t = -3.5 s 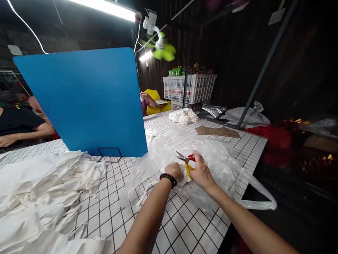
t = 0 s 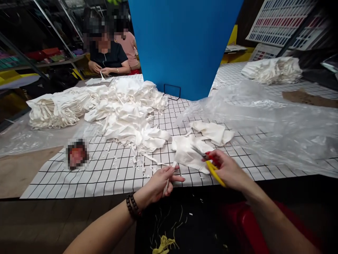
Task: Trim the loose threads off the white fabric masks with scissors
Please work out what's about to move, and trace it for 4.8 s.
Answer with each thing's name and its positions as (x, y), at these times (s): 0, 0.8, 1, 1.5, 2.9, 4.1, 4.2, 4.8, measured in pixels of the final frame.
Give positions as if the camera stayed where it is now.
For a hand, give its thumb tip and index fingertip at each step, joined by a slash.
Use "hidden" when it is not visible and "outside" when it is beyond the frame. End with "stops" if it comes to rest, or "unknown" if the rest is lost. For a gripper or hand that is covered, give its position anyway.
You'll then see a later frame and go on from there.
yellow and red scissors: (208, 162) (197, 161) (196, 160) (205, 155) (206, 166) (235, 137) (225, 133) (212, 142)
white fabric mask: (189, 152) (191, 149) (193, 148) (190, 143) (193, 144) (198, 146) (194, 145) (191, 150)
left hand: (175, 165)/(179, 169) (179, 158)/(178, 162) (183, 159)/(182, 164) (195, 152)/(197, 157) (194, 157)/(196, 162) (179, 142)/(174, 144) (178, 143)/(173, 146) (185, 154)/(181, 150)
right hand: (202, 168)/(202, 160) (192, 166)/(196, 159) (189, 166)/(196, 157) (198, 155)/(205, 151) (202, 171)/(213, 167) (221, 138)/(229, 136) (215, 135)/(224, 133) (201, 144)/(207, 143)

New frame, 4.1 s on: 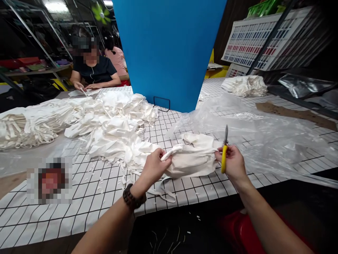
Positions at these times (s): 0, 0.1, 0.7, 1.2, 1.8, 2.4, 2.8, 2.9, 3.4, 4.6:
yellow and red scissors: (224, 150) (215, 146) (205, 156) (206, 157) (215, 148) (196, 165) (195, 163) (195, 163) (195, 175) (201, 187)
white fabric mask: (191, 161) (187, 160) (185, 166) (187, 165) (189, 161) (181, 164) (181, 163) (180, 162) (181, 160) (185, 163)
left hand: (172, 158)/(167, 160) (172, 160)/(166, 163) (179, 171)/(174, 166) (175, 164)/(173, 165) (173, 173)/(174, 175) (177, 170)/(185, 181) (187, 180)/(191, 181) (186, 178)/(189, 180) (178, 170)/(181, 174) (185, 180)/(187, 185)
right hand: (212, 151)/(219, 148) (206, 148)/(214, 145) (195, 160)/(199, 157) (196, 163)/(202, 156) (205, 150)/(214, 146) (186, 166)/(194, 159) (189, 167)/(195, 157) (189, 167)/(195, 157) (187, 178)/(194, 170) (197, 194)/(206, 186)

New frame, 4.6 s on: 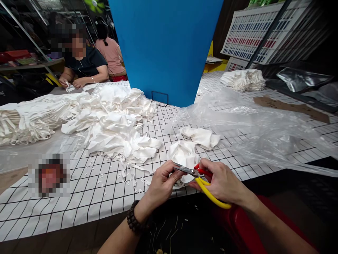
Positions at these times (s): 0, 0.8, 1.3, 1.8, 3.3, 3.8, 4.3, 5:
yellow and red scissors: (199, 178) (219, 150) (210, 135) (215, 135) (189, 157) (197, 171) (195, 171) (195, 173)
white fabric mask: (183, 155) (183, 158) (147, 142) hidden hidden hidden hidden hidden
white fabric mask: (201, 137) (201, 137) (198, 132) (203, 135) (175, 149) stops
left hand: (183, 171)/(185, 176) (186, 172)/(181, 162) (146, 137)/(139, 133) (189, 144)/(190, 136) (176, 160)/(180, 164) (179, 165)/(182, 167) (180, 165)/(182, 170) (180, 166)/(183, 172)
right hand: (195, 184)/(203, 176) (211, 153)/(219, 152) (206, 137)/(210, 135) (210, 138)/(216, 134) (180, 163)/(187, 156) (194, 177)/(198, 166) (191, 176)/(199, 168) (194, 178)/(202, 172)

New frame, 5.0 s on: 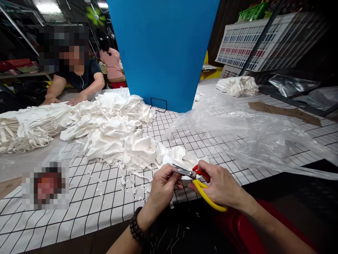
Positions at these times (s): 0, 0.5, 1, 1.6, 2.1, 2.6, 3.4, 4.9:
yellow and red scissors: (195, 179) (211, 158) (203, 156) (196, 166) (211, 173) (236, 153) (192, 147) (186, 146)
white fabric mask: (177, 157) (180, 161) (171, 166) (163, 167) (170, 168) (186, 176) (182, 171) (174, 164)
left hand: (181, 172)/(183, 177) (175, 170)/(178, 177) (138, 175)/(136, 178) (177, 171)/(191, 178) (180, 169)/(184, 180) (184, 138)/(191, 146) (173, 165)/(171, 153) (166, 161)/(167, 165)
right hand: (195, 184)/(202, 178) (200, 166)/(207, 162) (199, 157)/(203, 156) (192, 169)/(194, 162) (198, 178)/(204, 170) (217, 162)/(216, 155) (185, 153)/(191, 147) (180, 154)/(186, 148)

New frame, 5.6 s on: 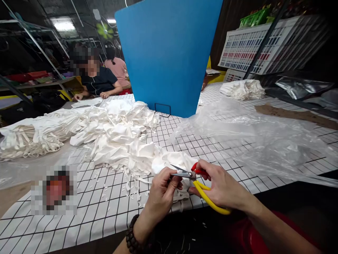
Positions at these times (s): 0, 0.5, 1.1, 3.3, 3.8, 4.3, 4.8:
yellow and red scissors: (195, 179) (196, 183) (197, 185) (321, 158) stops
clear plastic bag: (258, 139) (258, 139) (258, 139) (243, 128) (248, 128) (288, 118) (262, 122)
white fabric mask: (174, 165) (174, 165) (174, 165) hidden hidden hidden (192, 153)
left hand: (179, 176)/(183, 178) (180, 178)/(184, 182) (179, 179)/(181, 185) unknown
right hand: (194, 190)/(198, 177) (193, 192)/(201, 182) (192, 190)/(203, 184) (302, 128)/(304, 125) (263, 145)/(253, 144) outside (238, 163)/(238, 145)

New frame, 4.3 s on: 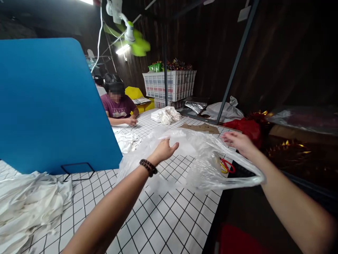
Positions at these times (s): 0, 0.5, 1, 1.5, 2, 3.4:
clear plastic bag: (187, 159) (174, 169) (170, 164) stops
left hand: (178, 143)/(171, 139) (160, 209)/(159, 211) outside outside unknown
right hand: (227, 128)/(226, 131) (177, 215)/(172, 188) (181, 224)/(188, 226) outside outside outside/(76, 252)

